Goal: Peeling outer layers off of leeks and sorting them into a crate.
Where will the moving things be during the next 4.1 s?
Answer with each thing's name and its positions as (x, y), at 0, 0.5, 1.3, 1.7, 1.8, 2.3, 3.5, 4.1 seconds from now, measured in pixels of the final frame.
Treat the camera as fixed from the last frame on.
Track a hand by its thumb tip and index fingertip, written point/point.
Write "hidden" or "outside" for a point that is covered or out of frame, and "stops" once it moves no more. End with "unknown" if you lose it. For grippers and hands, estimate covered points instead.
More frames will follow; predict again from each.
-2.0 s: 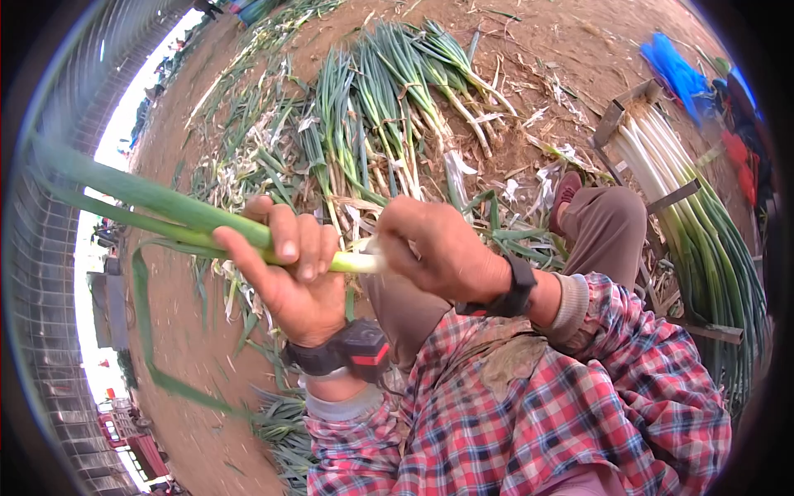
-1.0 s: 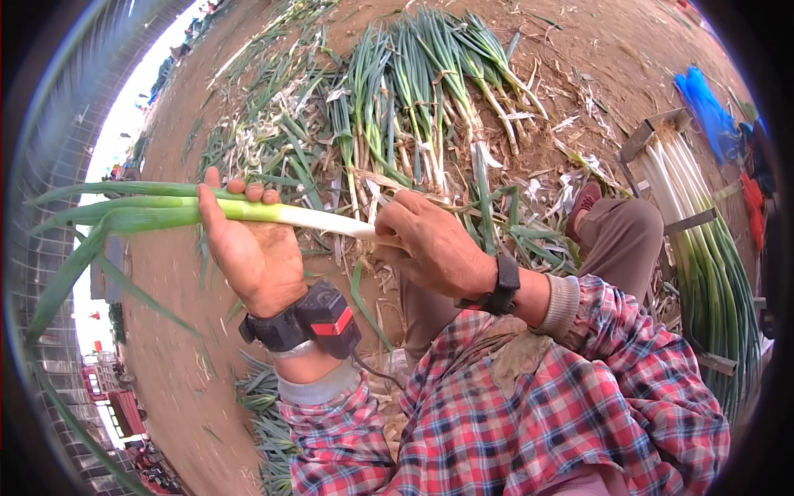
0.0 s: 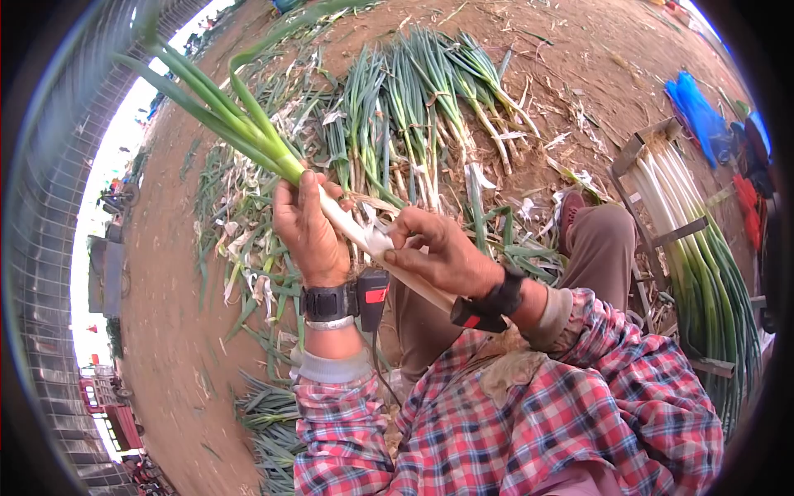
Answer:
leek with a long bent leaf: (337, 216) (293, 263) (305, 272) (295, 270) (293, 278) (289, 300) (304, 299) (312, 310)
left hand: (307, 173)/(306, 163) (220, 211)/(226, 183) (208, 243)/(211, 203) (189, 244)/(214, 231) (182, 252)/(204, 240) (164, 302)/(167, 256) (205, 291)/(230, 293) (188, 342)/(216, 344)
right hand: (389, 261)/(402, 254) (537, 252)/(542, 243) (403, 309)/(409, 297) (419, 321)/(426, 310) (450, 317)/(454, 304) (444, 279)/(439, 266) (428, 284)/(434, 274) (507, 221)/(508, 208)

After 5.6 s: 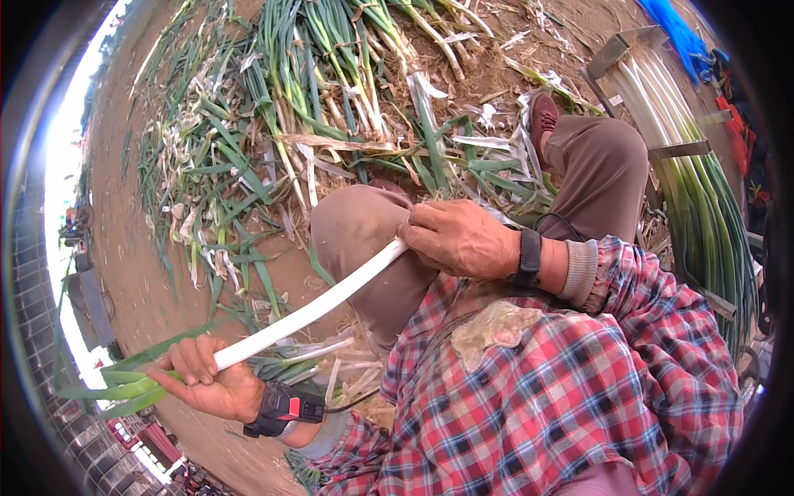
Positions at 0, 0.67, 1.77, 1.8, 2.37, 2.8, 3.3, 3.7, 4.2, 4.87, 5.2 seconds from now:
leek with a long bent leaf: (267, 336) (284, 356) (300, 488) (312, 487) (330, 391) (326, 397) hidden hidden hidden hidden hidden
thick leek with straight leaves: hidden hidden hidden hidden hidden (337, 88) (353, 78) (327, 83) (344, 96) (284, 164) (271, 201)
left hand: (153, 370)/(167, 366) (173, 446)/(195, 430) outside outside (330, 410)/(321, 404) (332, 402)/(328, 400) (327, 213)/(331, 209) (319, 136)/(331, 139) (358, 119)/(366, 113) (301, 162)/(317, 139) (229, 172)/(252, 155)
right hand: (423, 252)/(419, 239) (440, 175)/(447, 170) (429, 112)/(426, 118) (431, 108)/(427, 114) (494, 147)/(483, 140) (463, 101)/(461, 100) (375, 132)/(389, 130) (349, 146)/(344, 143) (417, 249)/(401, 233) (355, 227)/(323, 158) (368, 232)/(345, 204)

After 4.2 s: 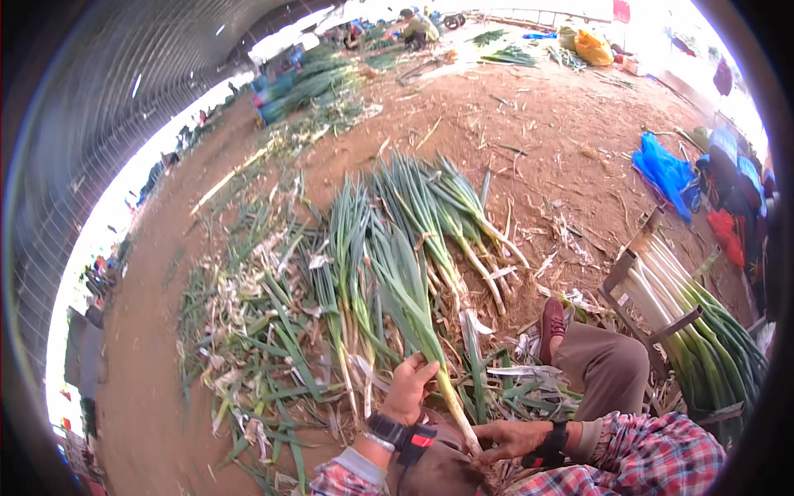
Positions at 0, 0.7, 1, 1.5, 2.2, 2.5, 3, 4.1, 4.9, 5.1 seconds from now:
thick leek with straight leaves: (431, 353) (412, 422) (401, 444) (379, 426) (380, 444) (406, 422) (372, 430) (394, 428) (391, 419) (391, 428)
left hand: (432, 365)/(437, 359) (440, 431)/(444, 414) (399, 436)/(411, 425) (335, 455)/(353, 403) (414, 448)/(395, 417) (422, 410)/(416, 402) (357, 432)/(370, 423) (397, 454)/(429, 443) (389, 442)/(374, 405) (402, 454)/(392, 414)
right hand: (475, 465)/(460, 453) (453, 461)/(434, 417) (461, 463)/(445, 446) (455, 458)/(446, 448) (443, 482)/(431, 458) (466, 469)/(456, 452) (497, 429)/(490, 405) (448, 420)/(418, 392) (454, 469)/(439, 446) (453, 475)/(437, 451)

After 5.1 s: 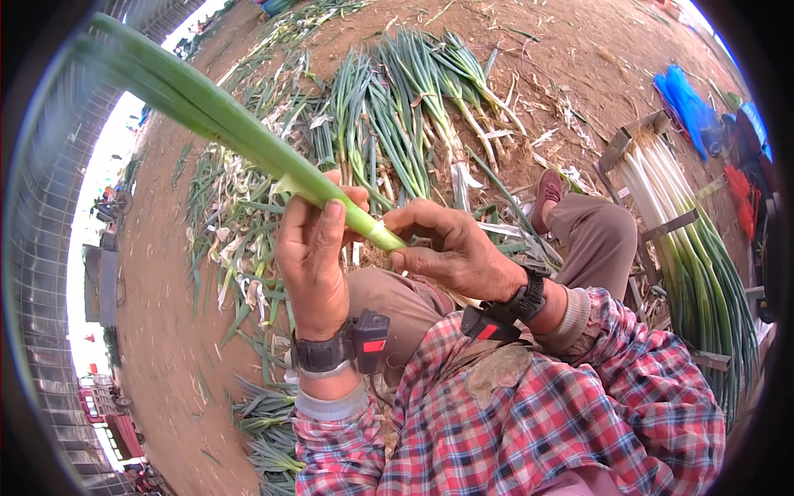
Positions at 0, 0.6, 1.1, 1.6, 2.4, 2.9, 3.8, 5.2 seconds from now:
thick leek with straight leaves: (341, 208) (365, 224) (352, 224) (249, 256) (288, 271) (252, 289) (227, 301) hidden
left hand: (331, 204)/(333, 175) (370, 215)/(367, 194) (322, 194)/(330, 175) (171, 237)/(177, 216) (188, 248)/(202, 194) (145, 277)/(151, 245) (155, 316)/(159, 294) (258, 410)/(259, 400)
right hand: (394, 265)/(382, 236) (409, 261)/(408, 256) (444, 293)/(443, 287) (546, 290)/(543, 283) (352, 279)/(352, 279) (465, 271)/(466, 270) (393, 322)/(392, 312) (456, 209)/(453, 212)

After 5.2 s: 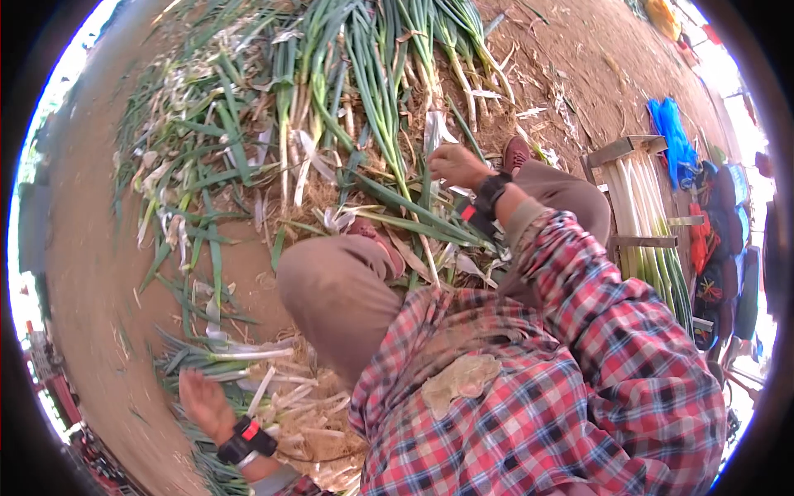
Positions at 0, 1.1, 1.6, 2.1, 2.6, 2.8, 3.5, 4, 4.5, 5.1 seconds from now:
slender leek with forked leaves: (399, 180) (295, 92) (400, 71) (385, 112) (424, 79) (366, 127) (474, 173) (421, 151) (424, 192) (466, 199)
left hand: (175, 411)/(174, 396) (314, 88)/(319, 76) (452, 98)/(443, 57) (446, 15)/outside (105, 52)/outside (204, 15)/outside outside (225, 29)/(238, 22) (394, 28)/(342, 12) (513, 43)/(446, 38)
right hand: (415, 166)/(409, 170) (367, 160)/(365, 166) (446, 197)/(448, 176) (450, 179)/(437, 186) (427, 229)/(408, 199) (412, 278)/(408, 241) (436, 312)/(457, 262) (457, 265)/(450, 240) (424, 302)/(444, 265) (484, 323)/(498, 266)

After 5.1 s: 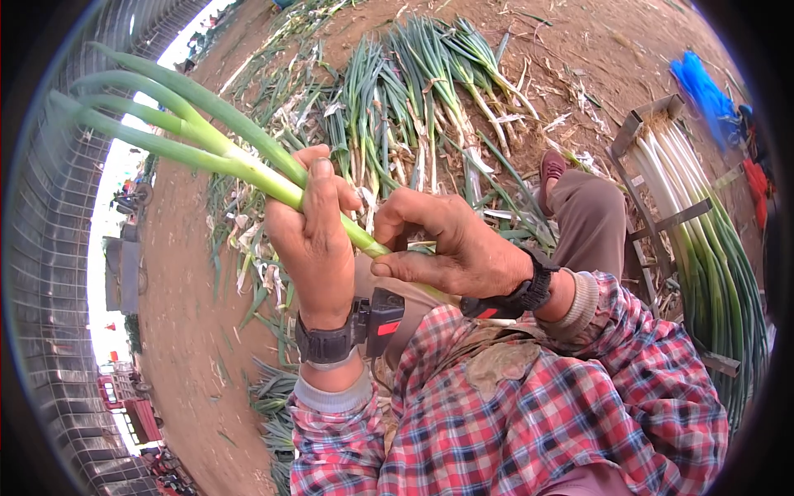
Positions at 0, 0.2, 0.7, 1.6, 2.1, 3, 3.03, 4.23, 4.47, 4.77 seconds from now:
slender leek with forked leaves: (329, 217) (332, 213) (344, 220) (256, 266) (266, 306) (248, 340) (249, 341) (273, 328) (276, 336) (281, 348)
left hand: (324, 162)/(333, 153) (331, 158)/(335, 156) (333, 154)/(332, 161) (169, 219)/(179, 211) (134, 250)/(152, 229) (128, 356)/(140, 335) (129, 359)/(142, 338) (147, 351)/(166, 325) (151, 355)/(169, 331) (157, 375)/(172, 355)
right hand: (383, 274)/(392, 245) (389, 269)/(401, 247) (415, 272)/(423, 260) (464, 272)/(450, 244) (434, 288)/(435, 300) (464, 277)/(458, 270) (482, 270)/(475, 264) (368, 310)/(367, 298) (385, 266)/(393, 272) (441, 257)/(448, 264)

